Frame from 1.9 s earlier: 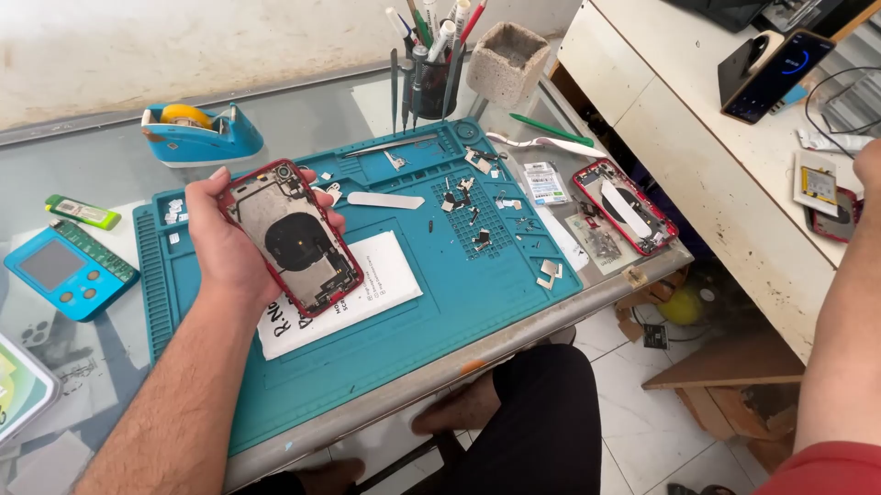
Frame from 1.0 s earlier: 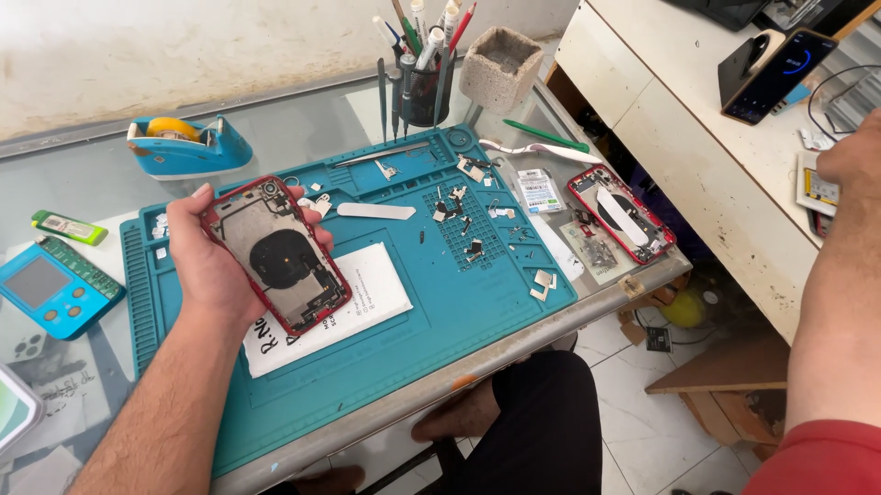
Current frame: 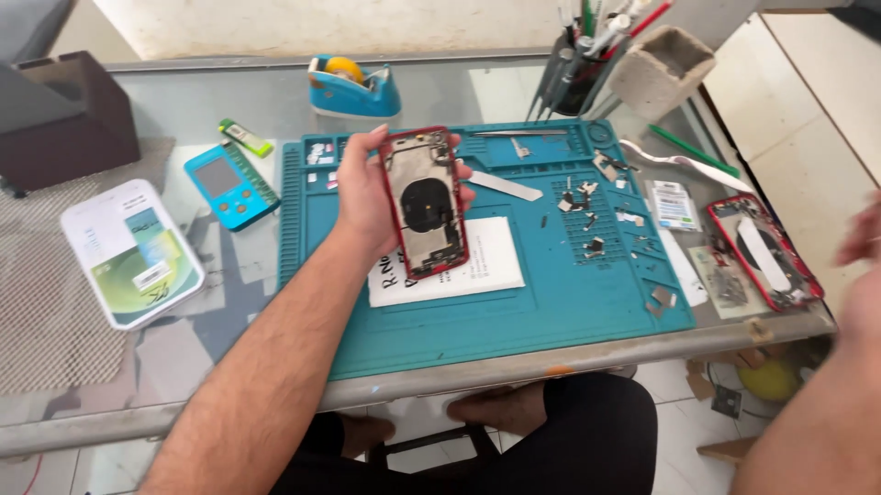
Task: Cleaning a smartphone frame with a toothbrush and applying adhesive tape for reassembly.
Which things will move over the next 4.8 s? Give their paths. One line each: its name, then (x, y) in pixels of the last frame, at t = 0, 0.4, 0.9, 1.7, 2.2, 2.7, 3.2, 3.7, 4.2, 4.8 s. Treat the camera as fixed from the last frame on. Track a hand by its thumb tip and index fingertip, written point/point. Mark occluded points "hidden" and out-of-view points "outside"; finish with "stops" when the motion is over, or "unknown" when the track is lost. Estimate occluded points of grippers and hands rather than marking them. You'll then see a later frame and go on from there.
red smartphone frame with exposed black coil: (424, 202) (423, 204) (420, 205) (436, 205) (439, 217) (426, 239) (432, 258) (429, 237) (430, 249) (449, 248)
thin metal scraping blade: hidden (490, 274) (484, 272) (520, 236) (526, 236) (535, 239) (526, 239) (519, 242) (508, 247) (520, 265)
left hand: (382, 131)/(458, 139) (385, 127)/(465, 142) (392, 129)/(465, 164) (414, 128)/(477, 171) (464, 191)/(464, 194) (447, 225)/(456, 191) (452, 228)/(445, 196) (428, 210)/(443, 182) (429, 233)/(444, 199) (441, 240)/(455, 218)
right hand: (844, 222)/(828, 214) (500, 278)/(487, 271) (499, 274)/(489, 274) (524, 237)/(517, 232) (530, 238)/(522, 230) (538, 239)/(530, 229) (528, 241)/(521, 233) (523, 244)/(515, 237) (515, 246)/(506, 243) (542, 264)/(527, 264)

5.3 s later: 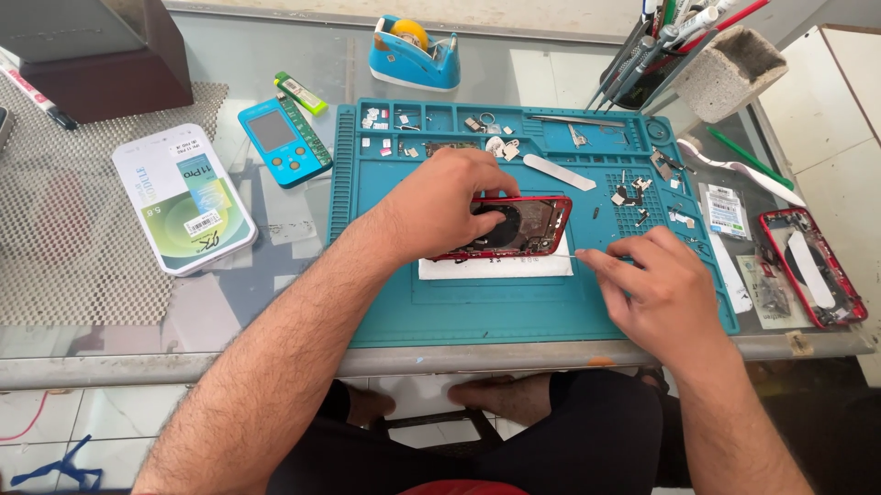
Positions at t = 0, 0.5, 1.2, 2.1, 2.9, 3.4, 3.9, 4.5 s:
thin metal scraping blade: (571, 256) (566, 256) (552, 253) (542, 251) (558, 251) (542, 253) (544, 249) (533, 251)
left hand: (499, 218)/(515, 199) (495, 225)/(519, 190) (499, 222)/(523, 192) (511, 205)/(524, 197) stops
right hand: (608, 256)/(580, 259) (589, 259)/(570, 263) (560, 261)/(545, 266) (553, 258)/(537, 266) (574, 259)/(542, 256) (560, 264)/(529, 257) (555, 264)/(524, 258) (547, 261)/(514, 257)

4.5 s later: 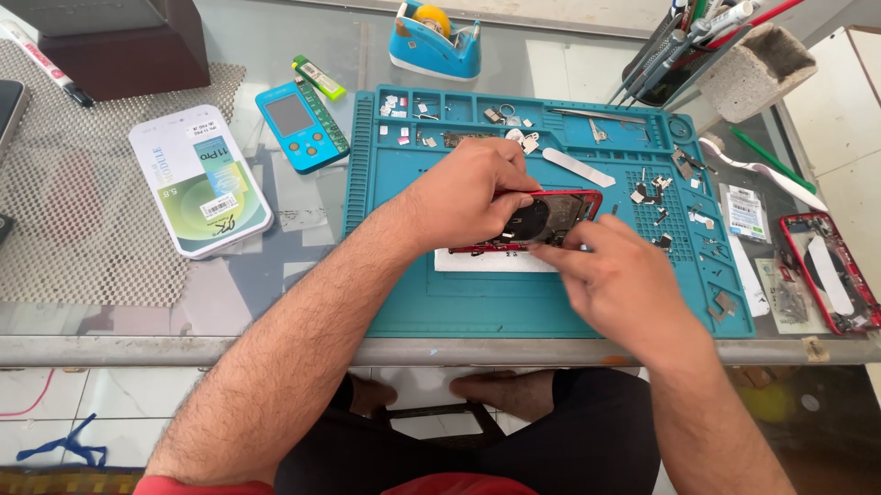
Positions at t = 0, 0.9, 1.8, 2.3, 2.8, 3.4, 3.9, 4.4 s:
red smartphone frame with exposed black coil: (529, 220) (528, 220) (518, 235) stops
thin metal scraping blade: (551, 246) (531, 246) (598, 237) (605, 239) (602, 233) (608, 239) (775, 298) (775, 326)
black OG Plus packet: hidden hidden outside outside outside (60, 105) (594, 267) (647, 258)
left hand: (525, 198)/(542, 203) (533, 198)/(545, 189) (521, 208)/(496, 206) (63, 65)/(63, 40) outside (167, 158)/(78, 30) (535, 297)/(619, 202) (582, 288)/(684, 195)
right hand: (564, 257)/(531, 251) (542, 260)/(523, 261) (598, 236)/(600, 225) (597, 241)/(603, 222) (592, 246)/(599, 222) (602, 235)/(606, 227) (685, 296)/(681, 281) (697, 299)/(688, 274)

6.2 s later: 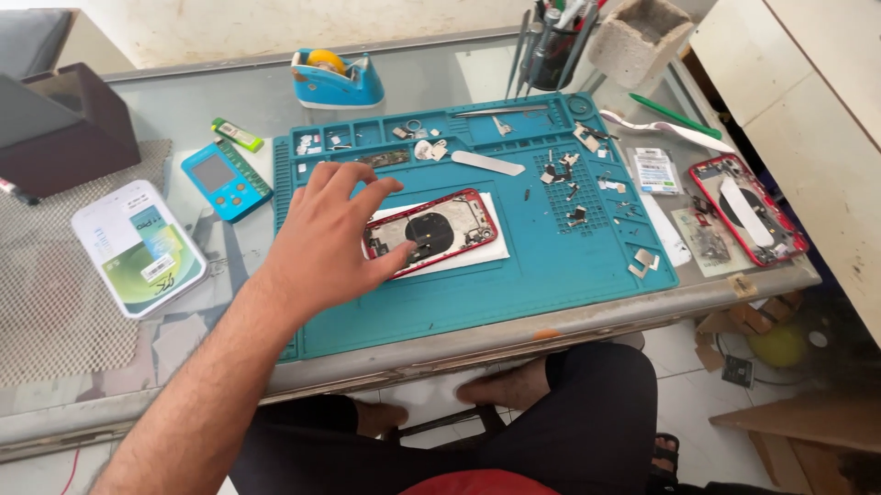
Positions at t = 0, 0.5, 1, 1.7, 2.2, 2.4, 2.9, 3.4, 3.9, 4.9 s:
thin metal scraping blade: hidden (770, 293) (511, 236) (480, 247) (473, 248) (471, 248) (448, 250) (435, 250) (435, 249) (418, 253)
left hand: (411, 247)/(396, 188) (402, 277)/(384, 208) (389, 277)/(395, 195) (378, 266)/(392, 190) (375, 265)/(392, 190) (376, 264)/(393, 189) (362, 266)/(387, 189) (362, 263)/(389, 190) stops

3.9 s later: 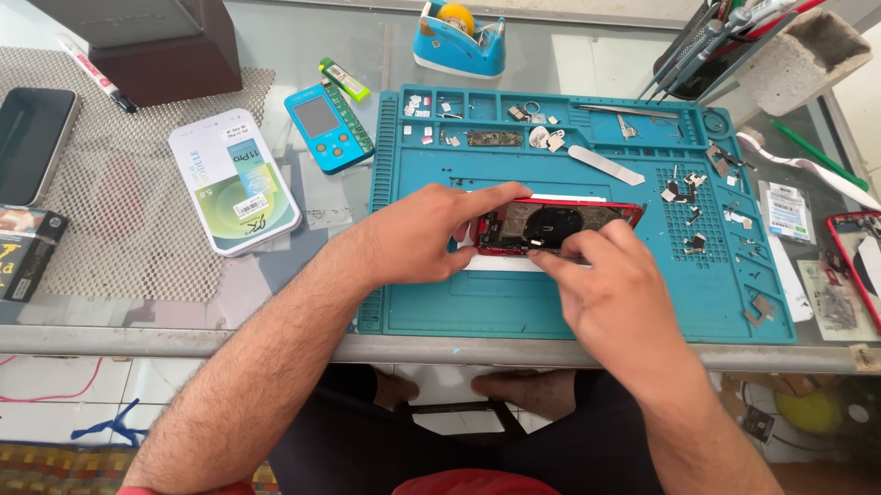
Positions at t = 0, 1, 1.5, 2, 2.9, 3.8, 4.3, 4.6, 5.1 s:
red smartphone frame with exposed black coil: (556, 227) (555, 226) (555, 223) (556, 223) (555, 226) (539, 230) (446, 167) (258, 138) (533, 225)
thin metal scraping blade: (552, 253) (530, 253) (538, 254) (529, 251) (683, 248) (637, 256) (688, 250) (599, 245) (621, 247)
left hand: (471, 251)/(525, 183) (469, 245)/(521, 180) (473, 244)/(520, 179) (473, 246)/(519, 179) (470, 248)/(523, 184) (485, 273)/(508, 180) (412, 239)/(388, 149) (209, 230)/(214, 175) (515, 312)/(471, 220)
right hand: (567, 260)/(537, 263) (543, 263)/(513, 261) (550, 261)/(520, 262) (540, 258)/(512, 258) (651, 228)/(653, 209) (611, 259)/(615, 237) (664, 239)/(675, 222) (620, 254)/(613, 242) (627, 230)/(573, 235)

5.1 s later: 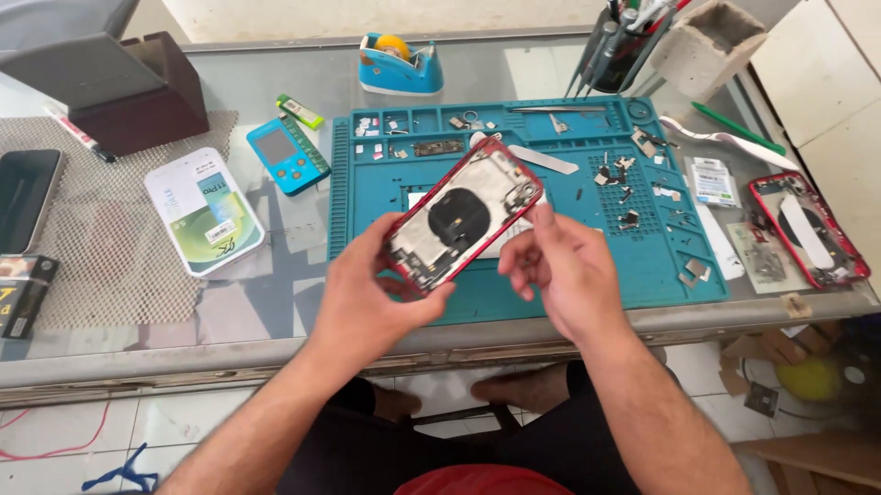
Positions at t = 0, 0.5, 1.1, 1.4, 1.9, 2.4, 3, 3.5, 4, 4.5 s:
red smartphone frame with exposed black coil: (463, 216) (517, 174) (480, 158) (486, 167) (490, 182) (505, 199) (502, 198) (502, 196) stops
thin metal scraping blade: (551, 228) (569, 226) stops
white and pink toothbrush: (728, 139) (728, 139) (726, 138) (741, 125) (660, 279) (588, 332) (571, 325) (536, 337) (530, 334) (538, 317)
left hand: (453, 293)/(409, 218) (487, 146)/(546, 195) (443, 103)/(528, 153) (446, 116)/(537, 161) (437, 129)/(541, 162) (456, 152)/(548, 167) (451, 154)/(545, 166) (451, 155)/(541, 161) (456, 154)/(546, 168) (463, 150)/(552, 171)
right hand: (540, 209)/(502, 222) (574, 125)/(562, 162) (743, 156)/(718, 134) (745, 140)/(726, 134) (656, 298)/(634, 291) (587, 346)/(586, 315) (570, 337)/(563, 312) (539, 348)/(533, 317) (534, 345)/(521, 314) (543, 330)/(525, 301)

